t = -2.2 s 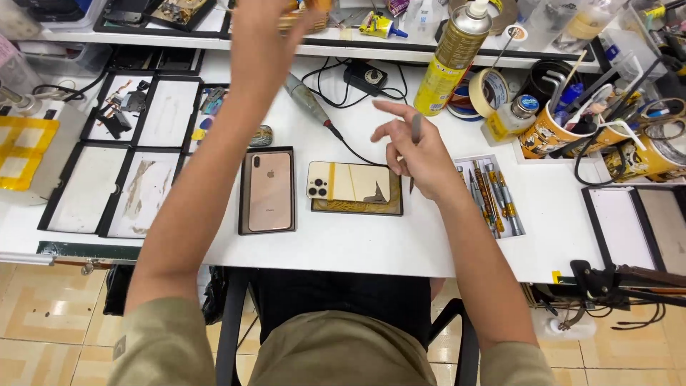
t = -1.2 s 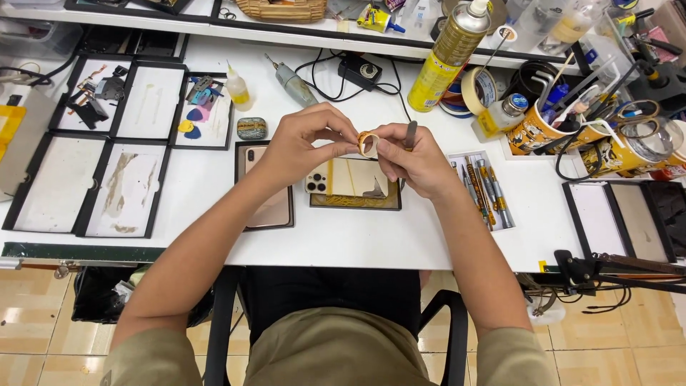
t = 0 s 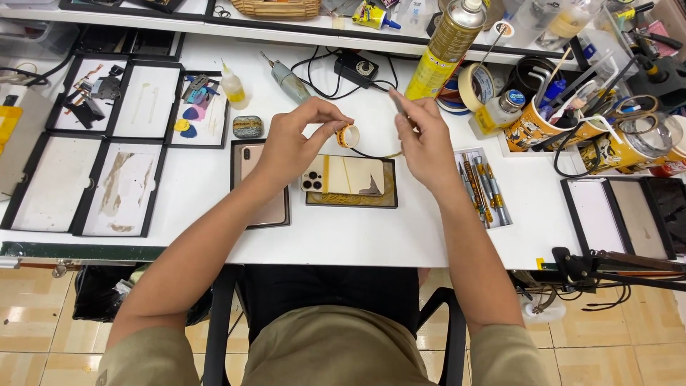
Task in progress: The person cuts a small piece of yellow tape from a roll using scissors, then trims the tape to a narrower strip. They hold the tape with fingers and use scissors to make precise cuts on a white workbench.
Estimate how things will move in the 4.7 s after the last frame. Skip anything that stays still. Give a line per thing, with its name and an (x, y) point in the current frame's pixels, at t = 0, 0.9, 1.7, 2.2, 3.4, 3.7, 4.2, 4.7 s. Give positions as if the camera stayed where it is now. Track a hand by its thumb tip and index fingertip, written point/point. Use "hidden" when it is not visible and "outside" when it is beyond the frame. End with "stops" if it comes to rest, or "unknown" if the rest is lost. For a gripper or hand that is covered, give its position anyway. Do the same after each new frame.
small yellow tape roll: (347, 136) (355, 145) (345, 135) (338, 119) (345, 124) (345, 126) (341, 124) (325, 134)
flat metal pry tool: (407, 116) (362, 134) (374, 136) (342, 170) (353, 173) stops
brass-handled scissors: (632, 109) (632, 109) (632, 109) (632, 109) (501, 166) (465, 181) (391, 93) (396, 149)
left hand: (342, 125)/(346, 120) (351, 133)/(350, 105) (341, 122)/(343, 117) (329, 101)/(328, 99) (338, 113)/(336, 109) (339, 110)/(338, 108) (332, 114)/(330, 111) (327, 117)/(334, 115)
right hand: (401, 120)/(394, 98) (365, 137)/(355, 123) (376, 140)/(367, 127) (351, 173)/(342, 164) outside (503, 204)/(487, 197) (387, 124)/(390, 88) (401, 174)/(400, 160)

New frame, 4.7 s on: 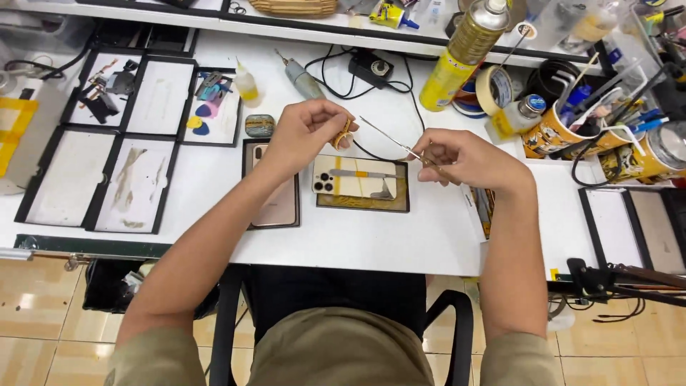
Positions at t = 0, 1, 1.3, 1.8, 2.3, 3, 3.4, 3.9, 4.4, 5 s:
small yellow tape roll: (343, 137) (349, 157) (351, 163) (353, 168) (352, 168) (352, 169) (352, 169) (351, 171) (357, 141) (361, 156)
brass-handled scissors: (413, 153) (417, 169) (420, 170) (409, 172) (408, 170) (409, 170) (410, 170) (409, 169) (437, 115) (366, 126)
left hand: (345, 120)/(353, 118) (353, 132)/(359, 133) (356, 137)/(363, 140) (358, 139)/(364, 144) (356, 141)/(363, 143) (356, 140)/(363, 143) (357, 141)/(364, 143) (356, 139)/(364, 142) (348, 143)/(347, 95) (359, 142)/(350, 98)
right hand: (418, 180)/(418, 166) (428, 195)/(427, 179) (430, 193)/(430, 180) (414, 196)/(413, 181) (415, 194)/(414, 179) (418, 193)/(417, 178) (418, 192)/(416, 177) (418, 190)/(416, 177) (425, 139)/(428, 120) (363, 155)/(373, 132)

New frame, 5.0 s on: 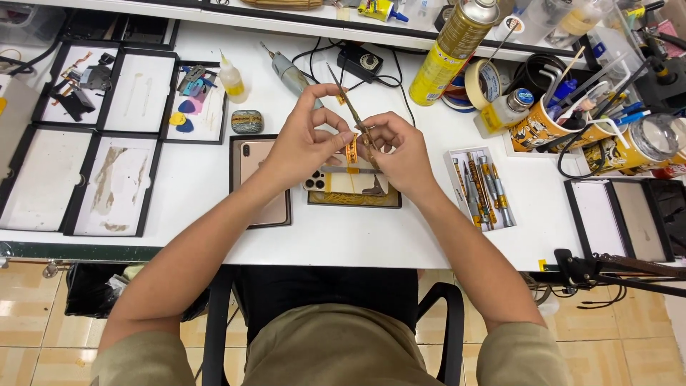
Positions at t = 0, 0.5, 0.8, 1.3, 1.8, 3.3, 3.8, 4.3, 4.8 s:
small yellow tape roll: (353, 150) (351, 146) (358, 133) (368, 147) (371, 150) (373, 148) (376, 152) stops
brass-handled scissors: (357, 119) (355, 118) (361, 111) (430, 166) (434, 167) (439, 159) (439, 167) (431, 169) (427, 169)
yellow tape scrap: (342, 94) (330, 86) (351, 88) (364, 111) (366, 112) (364, 110) (366, 112) (369, 116) (369, 117)
left hand: (351, 136)/(340, 91) (352, 130)/(329, 79) (359, 152)/(351, 81) (361, 164)/(364, 104) (365, 166)/(365, 106) (368, 168)/(364, 107) (369, 171)/(365, 110) (370, 173)/(369, 113) (372, 175)/(371, 116)
right hand: (355, 149)/(364, 125) (350, 151)/(358, 135) (354, 138)/(360, 129) (448, 188)/(438, 176) (452, 190)/(446, 177) (450, 183)/(446, 166) (452, 192)/(448, 174) (441, 193)/(437, 177) (438, 192)/(435, 176)

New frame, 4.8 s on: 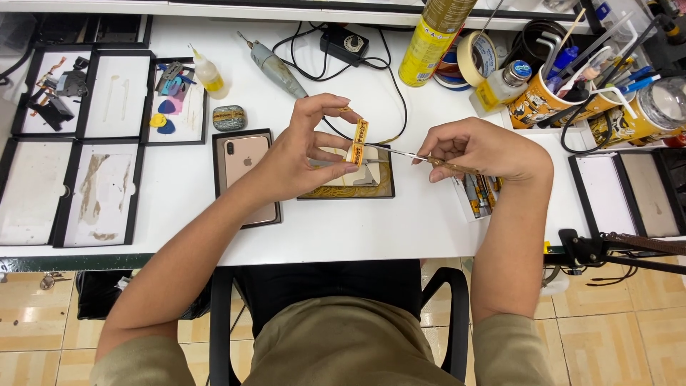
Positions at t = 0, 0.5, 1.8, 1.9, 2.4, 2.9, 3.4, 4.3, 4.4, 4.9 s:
small yellow tape roll: (357, 149) (356, 151) (355, 148) (356, 144) (356, 137) (379, 113) (379, 123) (374, 126) (372, 129) (371, 121)
brass-handled scissors: (416, 157) (414, 157) (415, 154) (422, 148) (389, 100) (416, 83) (413, 102) (407, 85) stops
yellow tape scrap: (345, 107) (346, 109) (347, 134) (342, 110) (329, 95) (304, 118) hidden hidden hidden hidden
left hand: (353, 169)/(345, 107) (353, 169)/(345, 107) (350, 163)/(352, 130) (352, 163)/(344, 106) (356, 156)/(328, 87) (312, 133)/(311, 112) (168, 309)/(165, 312) (46, 297)/(59, 319) outside (365, 158)/(382, 137)
right hand: (429, 181)/(425, 164) (427, 182)/(422, 166) (427, 180)/(424, 164) (435, 174)/(431, 157) (361, 131)/(380, 96) (386, 109)/(408, 85) (389, 100)/(401, 81) (382, 105)/(399, 87) (379, 111)/(397, 89) (388, 109)/(393, 91)

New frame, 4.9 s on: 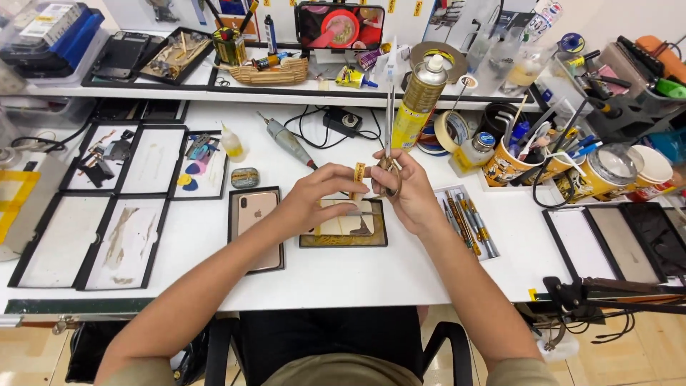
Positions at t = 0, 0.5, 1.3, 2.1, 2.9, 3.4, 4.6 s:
small yellow tape roll: (358, 177) (336, 198) (329, 191) (330, 193) (334, 198) (333, 199) (307, 185)
brass-handled scissors: (388, 152) (380, 161) (404, 215) (400, 212) (401, 214) (400, 214) (388, 220)
left hand: (353, 206)/(366, 188) (343, 214)/(348, 187) (335, 210)/(334, 167) (336, 214)/(335, 172) (339, 217)/(339, 177) (340, 217)/(340, 177) (309, 192)/(315, 163)
right hand: (371, 168)/(376, 155) (364, 172)/(369, 159) (403, 229)/(400, 219) (401, 228)/(398, 217) (397, 230)/(393, 219) (396, 230)/(391, 219) (369, 252)/(362, 244)

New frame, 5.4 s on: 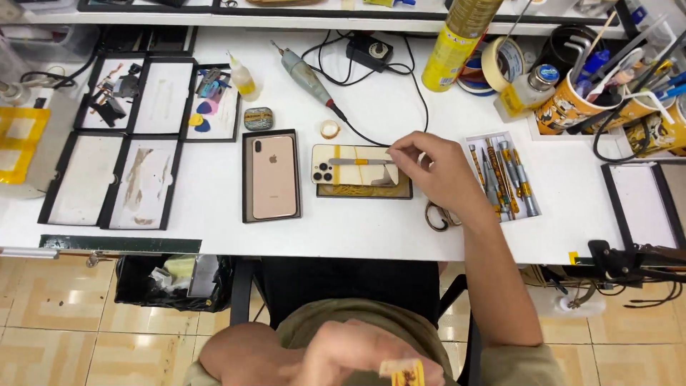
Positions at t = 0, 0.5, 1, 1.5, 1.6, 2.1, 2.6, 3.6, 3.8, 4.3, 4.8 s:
flat metal pry tool: (361, 162) (367, 163) (358, 160) (370, 120) (366, 120) (356, 125) (352, 127) (351, 128) (352, 129) (346, 128) (344, 130)
yellow tape strip: (403, 372) (380, 183) (355, 140) (338, 111) (341, 112) (345, 120) stops
left hand: (409, 355)/outside (364, 198)/(362, 148) (347, 116)/(345, 106) (338, 106)/(341, 103) (340, 110)/(341, 104) (342, 116)/(340, 116) (343, 117)/(342, 122) (343, 117)/(340, 121) (343, 117)/(341, 121) (344, 116)/(339, 121) (345, 116)/(342, 114)
right hand: (395, 155)/(390, 155) (390, 173)/(393, 174) (364, 167)/(364, 161) (375, 126)/(369, 109) (371, 127)/(365, 111) (362, 132)/(357, 116) (357, 134)/(351, 120) (359, 137)/(352, 124) (359, 138)/(352, 125) (356, 139)/(350, 126) (352, 138)/(349, 130)

